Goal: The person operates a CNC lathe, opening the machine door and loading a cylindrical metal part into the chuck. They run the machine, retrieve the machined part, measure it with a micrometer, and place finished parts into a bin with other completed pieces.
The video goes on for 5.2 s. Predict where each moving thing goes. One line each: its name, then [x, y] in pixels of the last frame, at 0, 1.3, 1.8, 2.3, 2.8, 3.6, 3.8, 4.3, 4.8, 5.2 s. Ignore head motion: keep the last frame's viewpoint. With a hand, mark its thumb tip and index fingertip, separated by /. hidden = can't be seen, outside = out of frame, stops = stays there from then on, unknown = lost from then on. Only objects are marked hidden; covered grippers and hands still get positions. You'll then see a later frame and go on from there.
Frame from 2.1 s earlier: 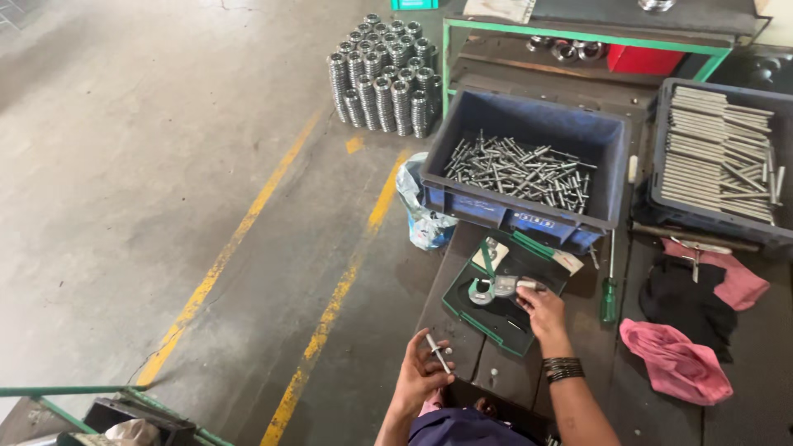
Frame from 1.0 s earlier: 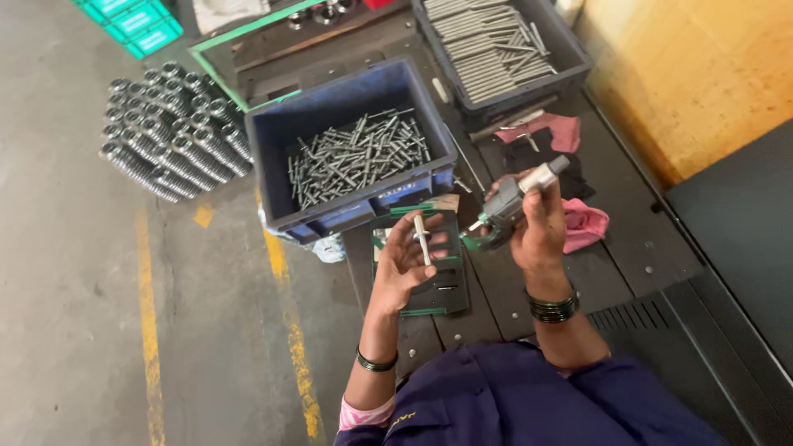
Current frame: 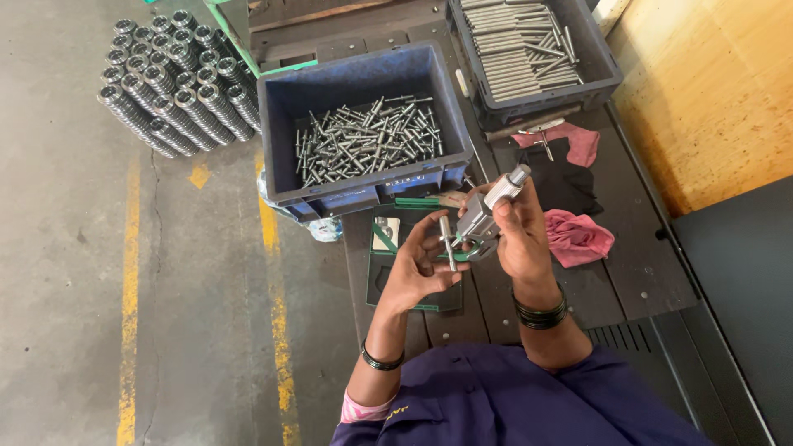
digital micrometer: [482, 217] [475, 217] [473, 219] [470, 223] [470, 224] [449, 274] [438, 274] [428, 264] [418, 249] hidden
shiny collared metal pin: [447, 244] [446, 245] [445, 246] [443, 250] [445, 252] [336, 171] hidden hidden hidden hidden
left hand: [457, 276]/[444, 212] [455, 277]/[445, 218] [455, 274]/[445, 218] [451, 274]/[445, 227] [451, 275]/[447, 230] [333, 164]/[328, 147] [314, 154]/[295, 134] [362, 379]/[361, 368] outside outside
right hand: [503, 205]/[491, 189] [495, 211]/[484, 181] [498, 207]/[484, 178] [493, 202]/[475, 187] [491, 204]/[475, 191] [441, 269]/[444, 251] [435, 272]/[439, 254] [445, 261]/[450, 253] [428, 242]/[430, 230] outside

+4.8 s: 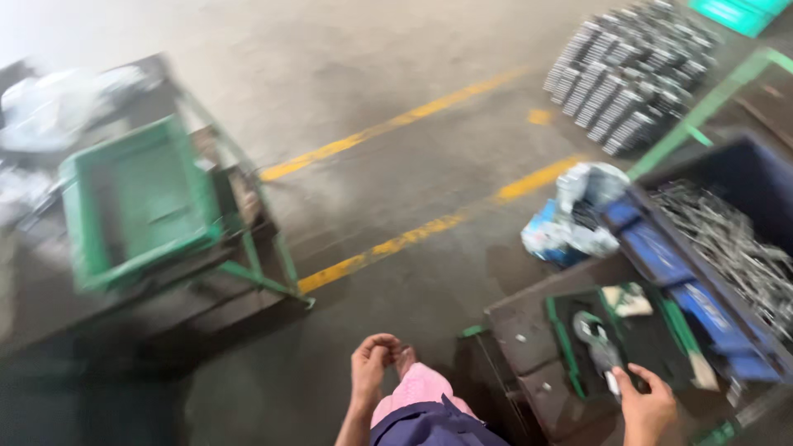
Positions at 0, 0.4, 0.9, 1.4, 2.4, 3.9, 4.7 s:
left hand: [383, 348]/[392, 339] [190, 419]/[194, 408] outside outside outside outside outside
right hand: [616, 361]/[632, 361] [381, 258]/[382, 253] [149, 333]/[150, 333] [18, 383]/[18, 383] outside outside outside

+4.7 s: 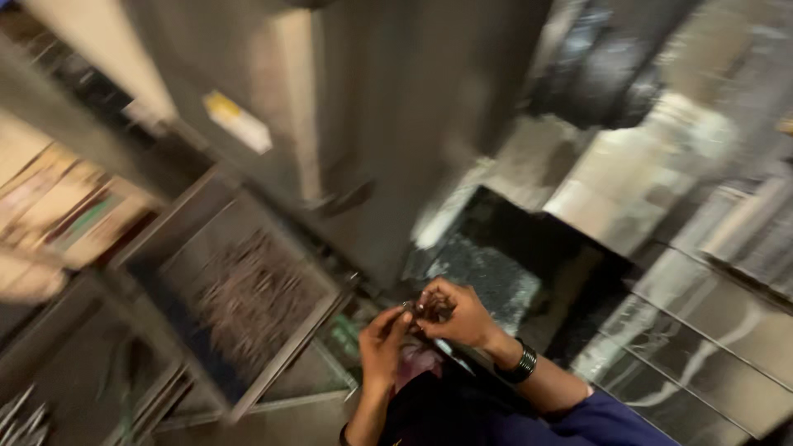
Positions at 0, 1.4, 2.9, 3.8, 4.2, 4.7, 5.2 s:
sliding lathe door with window: [285, 87] [285, 87] [408, 129] [592, 230] [578, 278] stops
small dark metal tube: [415, 311] [312, 311] [450, 325] outside outside outside outside
air blow gun: hidden hidden hidden hidden hidden [170, 312] outside
left hand: [409, 313]/[409, 304] [320, 312]/[315, 297] [459, 332]/[467, 323] outside outside outside outside
right hand: [420, 324]/[420, 299] [526, 274]/[525, 272] [667, 272]/[691, 249] outside [380, 398]/[376, 386] [173, 324]/[195, 311] outside

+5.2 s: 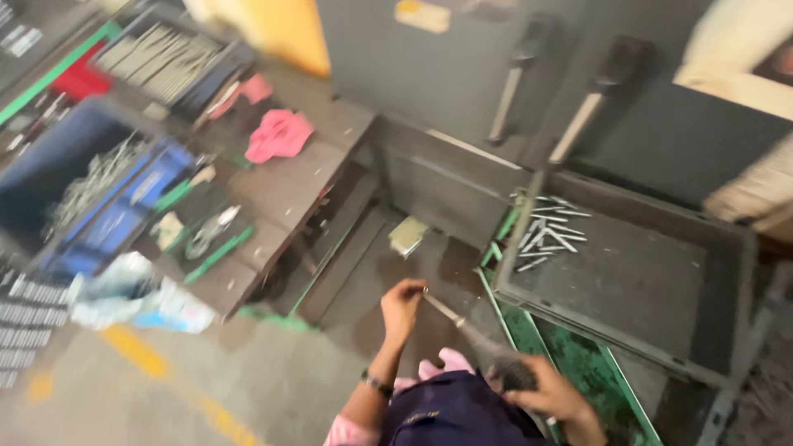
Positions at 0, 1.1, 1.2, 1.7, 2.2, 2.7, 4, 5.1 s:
small dark metal tube: [419, 291] [384, 279] [386, 277] [426, 255] [571, 310] outside outside outside
air blow gun: [489, 347] [446, 347] [445, 343] [494, 328] [693, 310] hidden hidden hidden
left hand: [418, 292]/[420, 285] [379, 272]/[378, 262] [383, 270]/[380, 261] [425, 251]/[416, 241] [576, 314]/[585, 300] outside outside outside
right hand: [513, 398]/[496, 368] [477, 392]/[451, 333] [475, 393]/[451, 333] [518, 384]/[501, 341] [696, 332]/[739, 337] outside outside outside

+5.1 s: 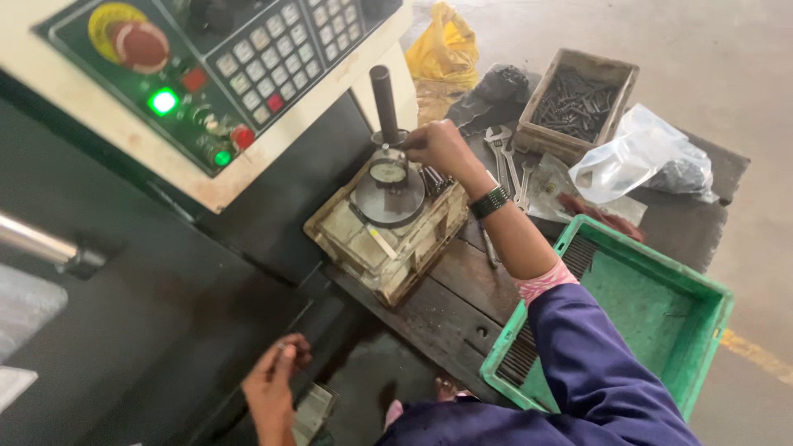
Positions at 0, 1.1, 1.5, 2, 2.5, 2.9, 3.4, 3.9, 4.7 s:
small dark metal tube: [292, 352] [88, 193] [97, 192] [105, 190] stops
small dark metal tube: [403, 146] [423, 193] [428, 192] [433, 174] stops
left hand: [287, 347]/[291, 337] [108, 186]/[105, 181] [120, 190]/[110, 182] [126, 184]/[112, 177] [127, 189]/[113, 180] stops
right hand: [413, 153]/[406, 142] [421, 204]/[422, 194] [420, 201]/[428, 190] [426, 187]/[432, 176] [425, 185]/[429, 177] [424, 185]/[427, 177] [422, 185]/[425, 175] [424, 184]/[426, 174] [417, 188]/[422, 172]

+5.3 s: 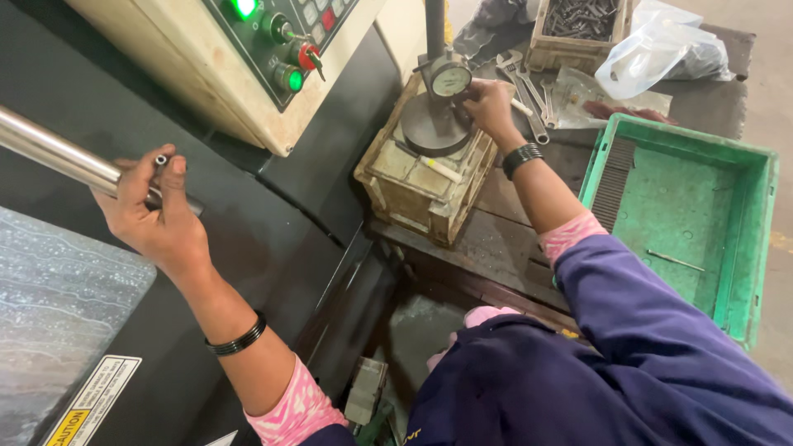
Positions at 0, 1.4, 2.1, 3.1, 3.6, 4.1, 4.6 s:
small dark metal tube: [160, 166] [453, 144] [456, 122] [459, 107] stops
left hand: [185, 156]/[168, 154] [429, 194]/[413, 168] [157, 140]/[121, 146] [163, 148]/[133, 155] stops
right hand: [467, 102]/[458, 87] [454, 150]/[452, 140] [450, 133]/[453, 120] [454, 121]/[458, 111] stops

